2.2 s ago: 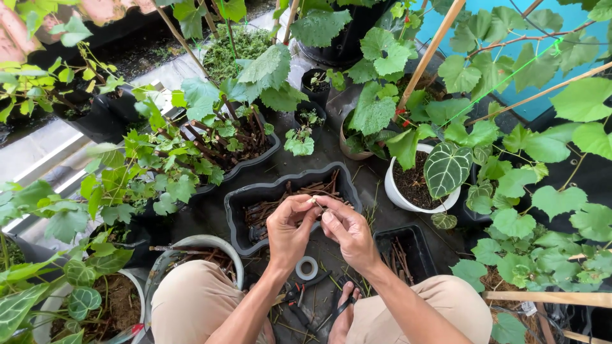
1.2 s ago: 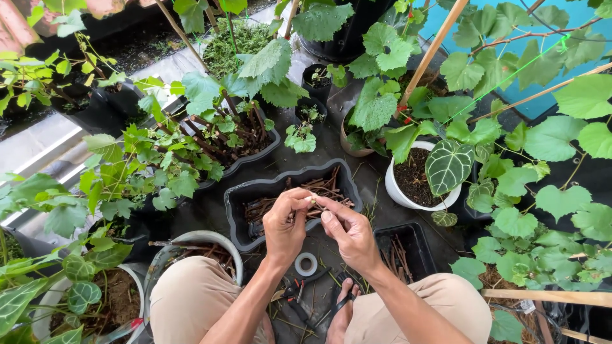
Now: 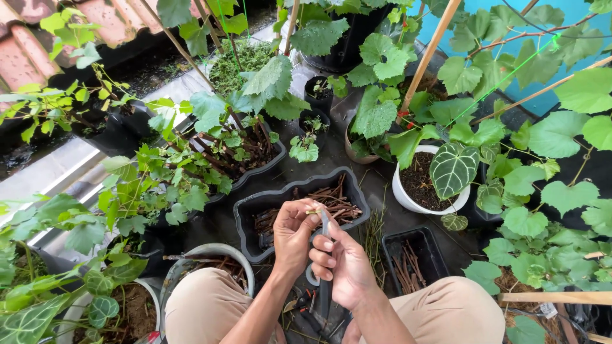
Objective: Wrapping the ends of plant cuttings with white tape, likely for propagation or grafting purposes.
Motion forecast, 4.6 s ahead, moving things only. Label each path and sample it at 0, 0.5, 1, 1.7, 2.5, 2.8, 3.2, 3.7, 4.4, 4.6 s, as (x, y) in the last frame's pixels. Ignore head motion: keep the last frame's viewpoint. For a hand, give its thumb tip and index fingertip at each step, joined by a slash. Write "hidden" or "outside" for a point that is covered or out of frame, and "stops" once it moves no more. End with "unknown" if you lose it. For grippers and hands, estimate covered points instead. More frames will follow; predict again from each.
grafting knife with dark handle: (325, 247) (318, 244) hidden hidden (395, 164) (393, 169) (372, 191) (348, 247) (357, 258) (368, 263)
short green bud cutting: (314, 211) (306, 210) (317, 207) (320, 213) (302, 213) (296, 212) (306, 201) (277, 202) (272, 202) (272, 201)
left hand: (317, 214)/(308, 213) (312, 213)/(304, 210) (312, 210)/(318, 210) (320, 214)/(316, 221) (309, 217)/(305, 221) (297, 209)/(295, 204) (325, 206)/(324, 206) (289, 189)/(297, 206) (286, 188)/(288, 204) (284, 188)/(288, 204)
right hand: (329, 225)/(318, 211) (325, 227)/(315, 216) (343, 201)/(331, 187) (329, 218)/(319, 199) (381, 167)/(373, 161) (383, 180)/(374, 168) (361, 197)/(366, 200) (351, 258)/(354, 258) (360, 268)/(355, 270) (365, 270)/(359, 271)

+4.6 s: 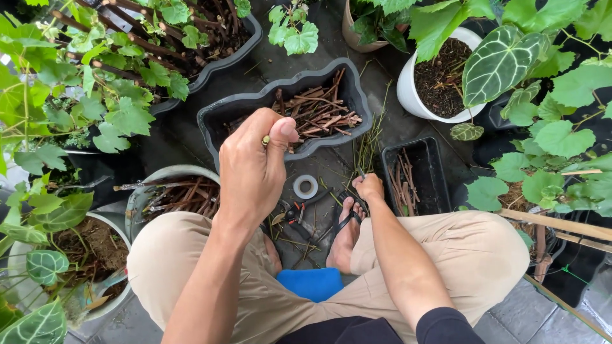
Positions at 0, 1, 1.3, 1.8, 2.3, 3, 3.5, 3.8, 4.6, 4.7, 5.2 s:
grafting knife with dark handle: (362, 176) (351, 121) (395, 107) hidden hidden hidden hidden hidden hidden hidden hidden
short green bud cutting: (266, 140) (281, 126) hidden hidden hidden (311, 146) (310, 146) (314, 145) hidden hidden hidden
long thin vine cutting: hidden (318, 186) (338, 176) (344, 146) (342, 151) (343, 146) (349, 140) stops
left hand: (287, 119)/(293, 142) (299, 125)/(306, 123) (348, 159)/(350, 162) (348, 151)/(342, 139) (351, 150)/(344, 142) (347, 149)/(342, 149) (343, 147)/(346, 148) (343, 148)/(348, 150) (349, 156)/(341, 149) (350, 158)/(343, 149) (346, 151)/(342, 151)
right hand: (359, 183)/(353, 184) (329, 138)/(321, 143) (365, 126)/(353, 128) (393, 127)/(363, 108) (374, 145)/(350, 119) (365, 151)/(346, 122) (365, 150)/(345, 121) (365, 150)/(347, 121) (363, 148)/(344, 122) stops

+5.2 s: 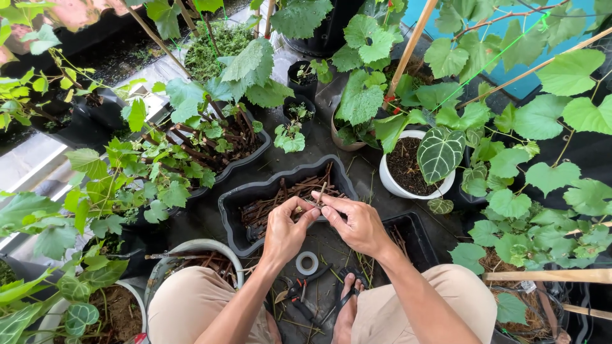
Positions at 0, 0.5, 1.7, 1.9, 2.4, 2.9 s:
long thin vine cutting: (318, 202) (317, 205) (310, 212) (296, 215) (294, 217) (307, 203)
right hand: (324, 207)/(314, 192) (323, 207)/(314, 192) (324, 198)/(323, 200) (327, 196)/(323, 204) (332, 198)/(325, 206) (333, 203)/(319, 194)

